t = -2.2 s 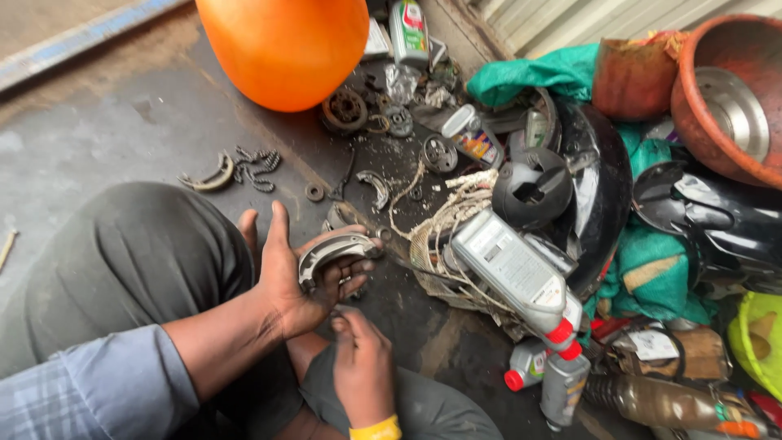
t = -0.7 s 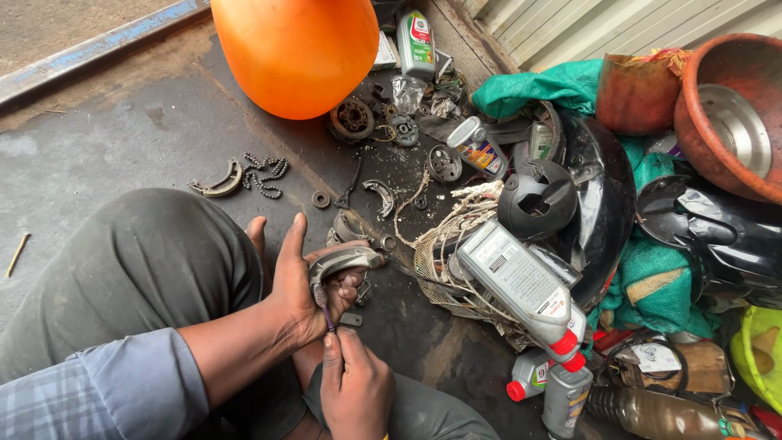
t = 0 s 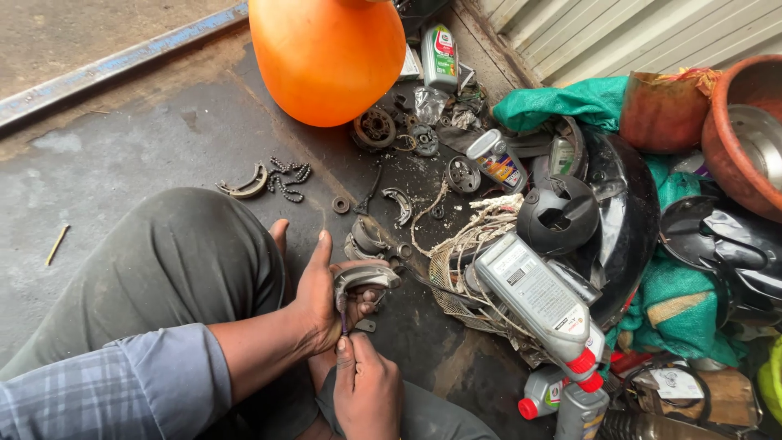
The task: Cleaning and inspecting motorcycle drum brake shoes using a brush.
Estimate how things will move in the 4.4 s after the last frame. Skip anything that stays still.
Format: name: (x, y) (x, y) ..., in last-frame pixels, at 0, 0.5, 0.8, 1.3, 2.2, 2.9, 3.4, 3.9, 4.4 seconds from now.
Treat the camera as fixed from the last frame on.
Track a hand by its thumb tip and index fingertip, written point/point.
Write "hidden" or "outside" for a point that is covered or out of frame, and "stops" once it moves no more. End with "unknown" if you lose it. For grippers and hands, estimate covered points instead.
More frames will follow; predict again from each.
curved metal brake shoe: (358, 276) (360, 262) (362, 270) (361, 270) (365, 269) (369, 290) (337, 241) (340, 233) (359, 261)
small purple-handled brush: (345, 323) (385, 307) (392, 297) (401, 299) (412, 296) (389, 338) (432, 302) (316, 333) hidden
flat metal file: (363, 325) (363, 325) (363, 325) (363, 325) (363, 325) (363, 325) (363, 325) (363, 325) (339, 309)
left hand: (321, 231)/(386, 263) (317, 217)/(389, 246) (322, 219)/(394, 255) (324, 224)/(391, 255) (333, 218)/(393, 257) (363, 272)/(387, 248) (327, 213)/(345, 203) (339, 206)/(358, 210) (351, 205)/(386, 235)
right hand: (343, 337)/(346, 352) (389, 333)/(380, 326) (405, 313)/(401, 307) (406, 315)/(404, 308) (419, 319)/(412, 312) (389, 338)/(399, 334) (427, 327)/(427, 325) (335, 346)/(334, 335) (346, 332)/(355, 312)

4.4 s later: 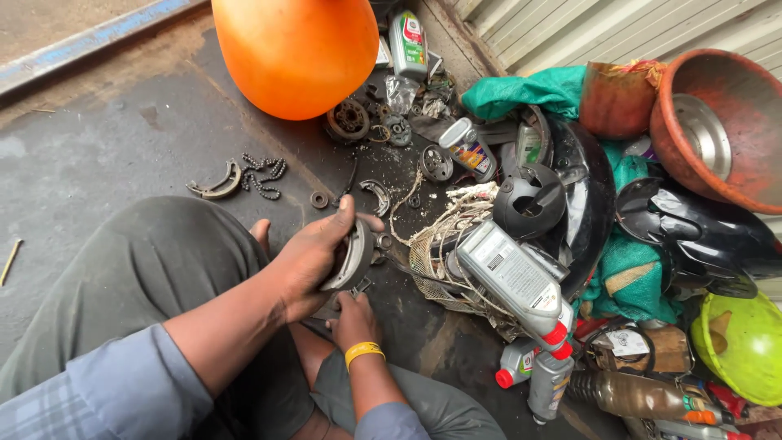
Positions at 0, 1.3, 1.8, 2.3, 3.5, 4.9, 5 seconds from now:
curved metal brake shoe: (353, 257) hidden hidden (342, 305) (342, 329) (355, 319) (352, 316)
flat metal file: (337, 306) hidden hidden hidden (553, 336) (469, 371) (459, 388)
left hand: (344, 200)/(379, 230) (353, 295)/(351, 283) unknown
right hand: (331, 324)/(339, 304) (458, 201)/(462, 177) (381, 210)/(381, 186) unknown

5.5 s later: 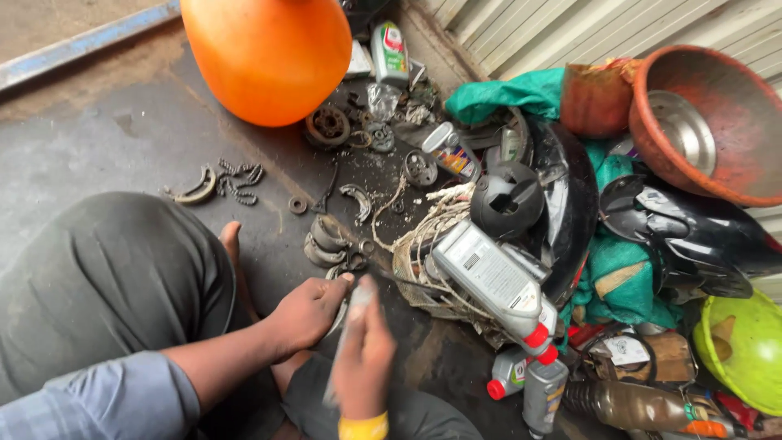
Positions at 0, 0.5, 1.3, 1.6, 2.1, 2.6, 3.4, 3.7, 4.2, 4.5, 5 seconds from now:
flat metal file: (346, 339) (352, 333) (355, 334) (343, 345) (348, 336) (333, 350) (338, 343) (333, 345) (339, 336) (336, 340) (343, 336)
left hand: (349, 282)/(345, 318) (349, 286)/(344, 320) (350, 286)/(345, 326) (347, 284)/(345, 319) (337, 274)/(350, 313) (336, 274)/(351, 310) (341, 281)/(347, 314) (339, 277)/(349, 310) (333, 280)/(347, 310) stops

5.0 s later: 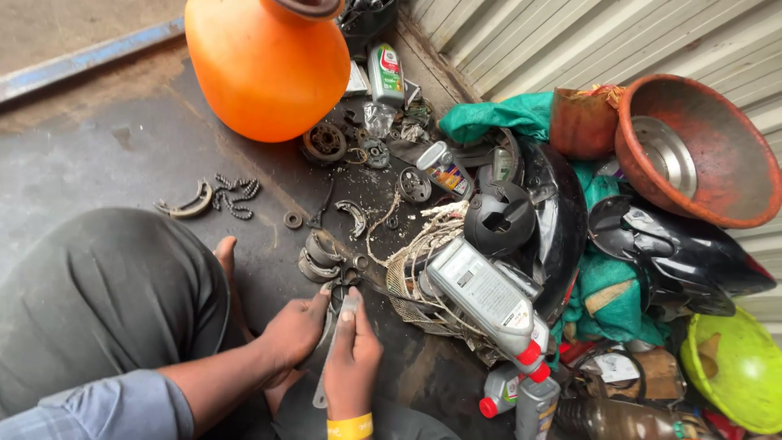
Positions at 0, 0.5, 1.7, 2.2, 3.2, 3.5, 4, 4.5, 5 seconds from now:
curved metal brake shoe: (325, 328) (324, 332) (351, 373) (321, 305) (331, 329) (324, 333) (331, 337) stops
left hand: (323, 289)/(330, 330) (323, 289)/(331, 328) (351, 295)/(357, 373) (308, 251)/(337, 290) (334, 280)/(334, 325) (331, 282)/(334, 326) (330, 286)/(327, 330) (339, 295)/(328, 334) (338, 294)/(329, 335)
right hand: (341, 322)/(346, 298) (343, 318)/(348, 294) (353, 293)/(358, 302) (347, 348)/(364, 321) (348, 327)/(353, 302) (344, 327)/(348, 300) (351, 323)/(356, 297) (357, 324)/(359, 301) (356, 324)/(358, 303)

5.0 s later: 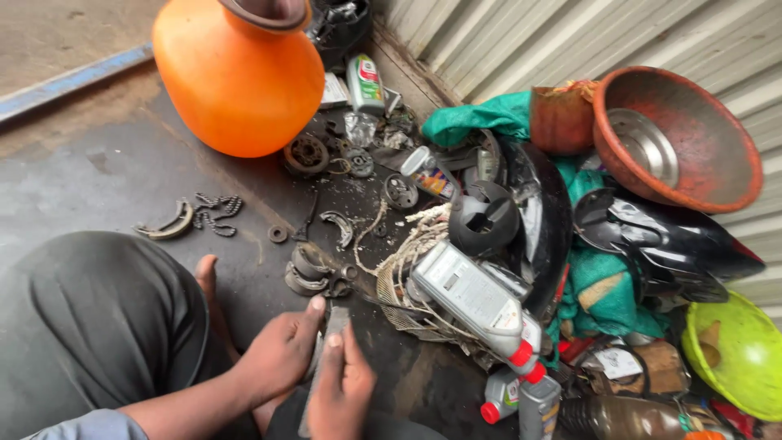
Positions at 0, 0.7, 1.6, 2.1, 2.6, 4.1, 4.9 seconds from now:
curved metal brake shoe: (314, 351) (321, 340) (315, 341) (313, 332) (309, 327) stops
flat metal file: (323, 367) (334, 343) (327, 354) (320, 348) (306, 360) (308, 356) (312, 344)
left hand: (320, 301)/(315, 344) (329, 306)/(329, 349) (306, 293)/(320, 336) (300, 292)/(326, 327) (293, 291)/(317, 325) (290, 293)/(314, 321) (285, 292)/(312, 317)
right hand: (340, 330)/(342, 309) (343, 319)/(340, 297) (327, 337)/(334, 312) (320, 330)/(327, 306) (317, 337)/(326, 312) (315, 340)/(327, 317) (313, 335)/(323, 311)

